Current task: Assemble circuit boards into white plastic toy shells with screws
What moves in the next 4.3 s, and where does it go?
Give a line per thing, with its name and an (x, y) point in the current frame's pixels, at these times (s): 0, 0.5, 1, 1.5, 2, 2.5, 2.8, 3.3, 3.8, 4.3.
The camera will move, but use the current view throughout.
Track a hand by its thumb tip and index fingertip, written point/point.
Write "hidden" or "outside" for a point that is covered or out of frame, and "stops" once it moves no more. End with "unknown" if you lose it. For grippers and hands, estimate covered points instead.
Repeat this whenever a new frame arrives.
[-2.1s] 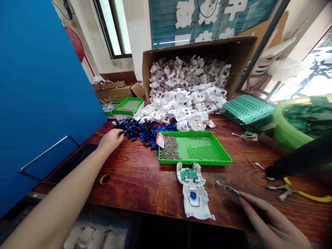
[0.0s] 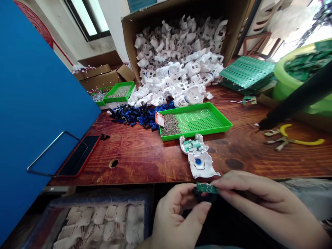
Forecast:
small green circuit board with red and white wires: (206, 188) (212, 199) (212, 198) (212, 196) (208, 197) (208, 198) (205, 196) (210, 201) (206, 204) (203, 199)
black plastic bracket: (204, 196) (208, 204) (208, 202) (208, 200) (207, 202) (206, 202) (203, 201) (206, 206) stops
left hand: (208, 203)/(203, 187) (209, 208)/(206, 193) (211, 204)/(210, 193) (210, 201)/(209, 191) (207, 199)/(205, 193) (205, 200)/(205, 194) (204, 200)/(204, 193) (208, 206)/(208, 197) (203, 213)/(205, 201) (201, 201)/(201, 196)
right hand: (222, 193)/(215, 189) (225, 200)/(219, 198) (228, 199)/(222, 196) (227, 196)/(219, 194) (235, 206)/(216, 203) (225, 217)/(216, 198) (219, 216)/(212, 196) (222, 210)/(215, 199) (221, 211)/(213, 205) (214, 221)/(208, 197)

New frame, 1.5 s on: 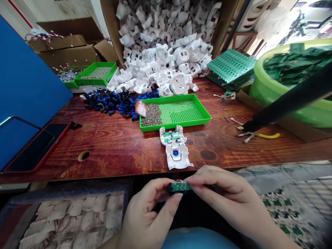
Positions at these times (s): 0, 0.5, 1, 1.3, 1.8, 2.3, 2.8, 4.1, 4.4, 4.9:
small green circuit board with red and white wires: (181, 187) (177, 188) (177, 189) (174, 187) (178, 192) (174, 195) (173, 190) (182, 140) (190, 130) (191, 131)
black plastic bracket: (176, 191) (175, 193) (174, 194) (171, 193) (174, 197) (171, 198) (173, 199) (180, 144) (190, 134) (190, 135)
left hand: (178, 192)/(179, 183) (176, 190)/(175, 184) (174, 191)/(175, 185) (173, 191)/(174, 184) (176, 197)/(177, 189) (171, 204)/(174, 192) (170, 192)/(171, 187) (176, 157)/(172, 148) (171, 156)/(170, 155) (186, 156)/(181, 154)
right hand: (195, 187)/(187, 186) (200, 196)/(182, 194) (190, 206)/(183, 189) (185, 206)/(179, 189) (188, 200)/(182, 191) (187, 201)/(179, 196) (179, 211)/(177, 188) (186, 149)/(183, 136) (191, 142)/(192, 128) (192, 140)/(194, 130)

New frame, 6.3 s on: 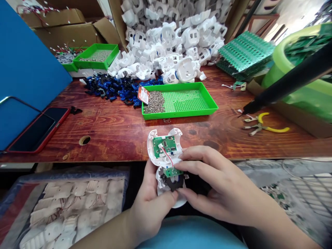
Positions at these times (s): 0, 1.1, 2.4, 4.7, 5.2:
small green circuit board with red and white wires: (173, 172) (162, 173) hidden hidden hidden
black electric screwdriver: (293, 80) (293, 80) (293, 80) outside (246, 10)
left hand: (178, 186)/(164, 149) (169, 173)/(165, 153) (172, 179)/(169, 153) unknown
right hand: (183, 186)/(175, 165) (181, 188)/(169, 177) (178, 180)/(176, 171) (234, 25)/(229, 36) (225, 35)/(224, 49)

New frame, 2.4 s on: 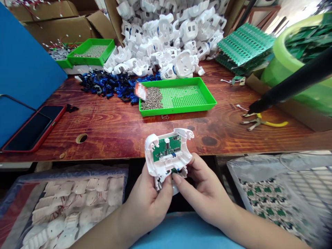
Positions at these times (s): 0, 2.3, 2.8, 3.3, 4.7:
white plastic toy shell with green circuit board: (169, 165) hidden hidden (176, 134) (178, 131)
black electric screwdriver: (296, 84) outside outside (239, 4) (218, 15)
right hand: (176, 175)/(173, 167) (232, 14)/(227, 27) (223, 25)/(222, 40) (220, 27)/(220, 42) (235, 3)/(219, 40)

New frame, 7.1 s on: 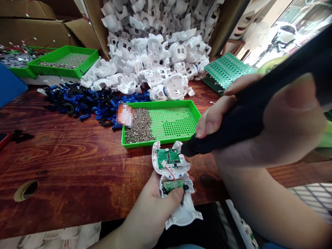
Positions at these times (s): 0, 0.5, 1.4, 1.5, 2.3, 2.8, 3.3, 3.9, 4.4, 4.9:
small green circuit board with red and white wires: (173, 185) (173, 185) (171, 190) (171, 190) (167, 188) (166, 185) (166, 185) (166, 184) (166, 183) (163, 184)
black plastic bracket: (177, 189) (177, 189) (175, 194) (175, 195) (171, 192) (171, 189) stops
white plastic toy shell with green circuit board: (173, 176) (173, 177) (171, 180) (171, 180) (167, 178) (166, 175) (166, 176) (164, 177) stops
black electric screwdriver: hidden hidden hidden hidden (195, 43) (194, 44) hidden hidden hidden (217, 77)
left hand: (185, 184)/(183, 172) (184, 183)/(181, 171) (185, 192)/(177, 170) (186, 194)/(177, 169) (180, 191)/(175, 170) (179, 185)/(174, 168) (177, 184)/(168, 161) (177, 182)/(162, 155) stops

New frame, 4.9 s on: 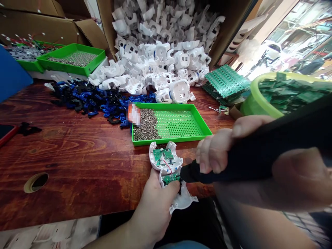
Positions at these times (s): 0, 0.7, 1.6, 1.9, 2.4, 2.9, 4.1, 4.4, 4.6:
black electric screwdriver: (231, 87) (215, 55) (207, 57) (256, 52) hidden hidden (228, 58) (227, 58) (229, 60)
left hand: (184, 177)/(169, 152) (184, 176)/(177, 165) (185, 177)/(176, 162) (184, 176)/(176, 164) (185, 178)/(176, 161) (184, 177)/(172, 155) (186, 178)/(181, 170) stops

